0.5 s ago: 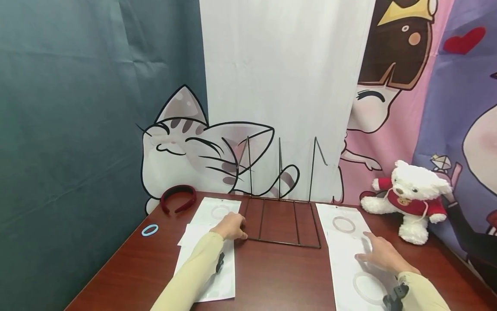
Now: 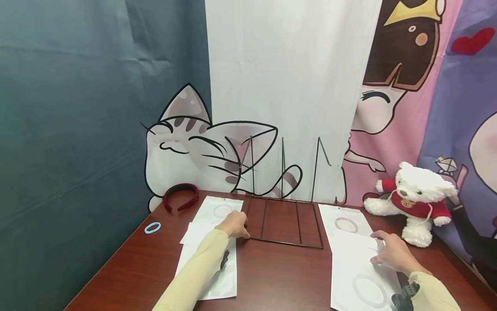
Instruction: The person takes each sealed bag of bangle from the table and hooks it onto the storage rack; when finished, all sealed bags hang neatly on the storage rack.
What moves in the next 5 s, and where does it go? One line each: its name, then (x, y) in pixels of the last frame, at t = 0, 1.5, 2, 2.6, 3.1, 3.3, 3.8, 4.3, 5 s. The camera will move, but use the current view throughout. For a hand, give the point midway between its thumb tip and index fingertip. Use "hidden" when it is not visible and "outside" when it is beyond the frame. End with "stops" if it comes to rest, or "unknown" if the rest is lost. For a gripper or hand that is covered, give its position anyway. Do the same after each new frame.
translucent sealed bag with pale bangle: (363, 276) (337, 216) (333, 209) (326, 194) (318, 176) (321, 174) (321, 168) stops
right hand: (374, 250) (350, 191) (347, 176) (340, 167) (329, 161) (326, 161) (329, 172) (339, 200) unknown

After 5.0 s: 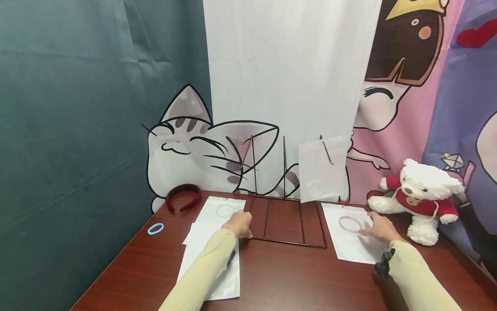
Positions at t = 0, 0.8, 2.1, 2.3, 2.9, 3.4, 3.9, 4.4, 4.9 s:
translucent sealed bag with pink bangle: (353, 232) (354, 232) (368, 226) (362, 225) (352, 208) (344, 205) (334, 190) (326, 183) (323, 179)

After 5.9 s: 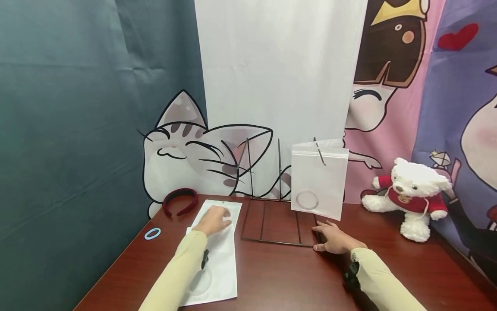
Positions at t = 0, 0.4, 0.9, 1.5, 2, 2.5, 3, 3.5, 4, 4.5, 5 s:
translucent sealed bag with whitish bangle: (215, 263) (215, 263) (209, 266) (212, 270) (219, 268) (251, 247) (275, 211) (286, 209) (287, 208) (284, 198) (283, 181)
left hand: (229, 222) (199, 230) (196, 232) (204, 237) (214, 228) (236, 206) (256, 187) (265, 180) (264, 178) (265, 174) (268, 168)

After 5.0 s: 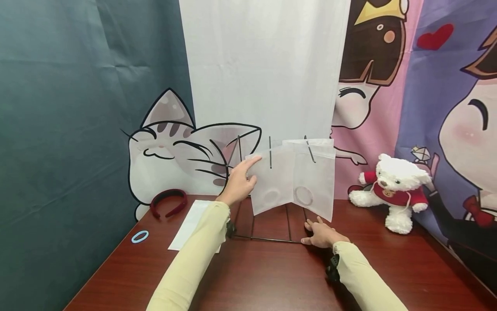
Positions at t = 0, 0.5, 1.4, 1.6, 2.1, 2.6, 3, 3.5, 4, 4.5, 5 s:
translucent sealed bag with light pink bangle: (190, 220) (190, 220) (190, 220) (190, 220) (190, 220) (206, 226) (203, 230) (199, 228) (201, 216) (204, 209) (213, 207)
left hand: (257, 167) (260, 164) (212, 201) (200, 214) (194, 219) (194, 224) (192, 229) (189, 220) (192, 210) (194, 204) (198, 205)

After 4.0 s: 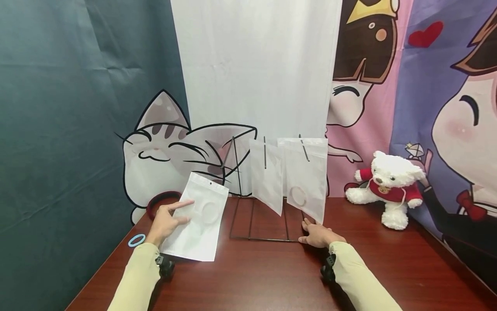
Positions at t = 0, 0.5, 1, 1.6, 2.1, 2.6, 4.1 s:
translucent sealed bag with light pink bangle: (197, 218) hidden hidden (211, 212) (212, 208) (221, 191) (237, 175)
left hand: (189, 212) (190, 206) (195, 206) (195, 200) (201, 196) (211, 185) (212, 180)

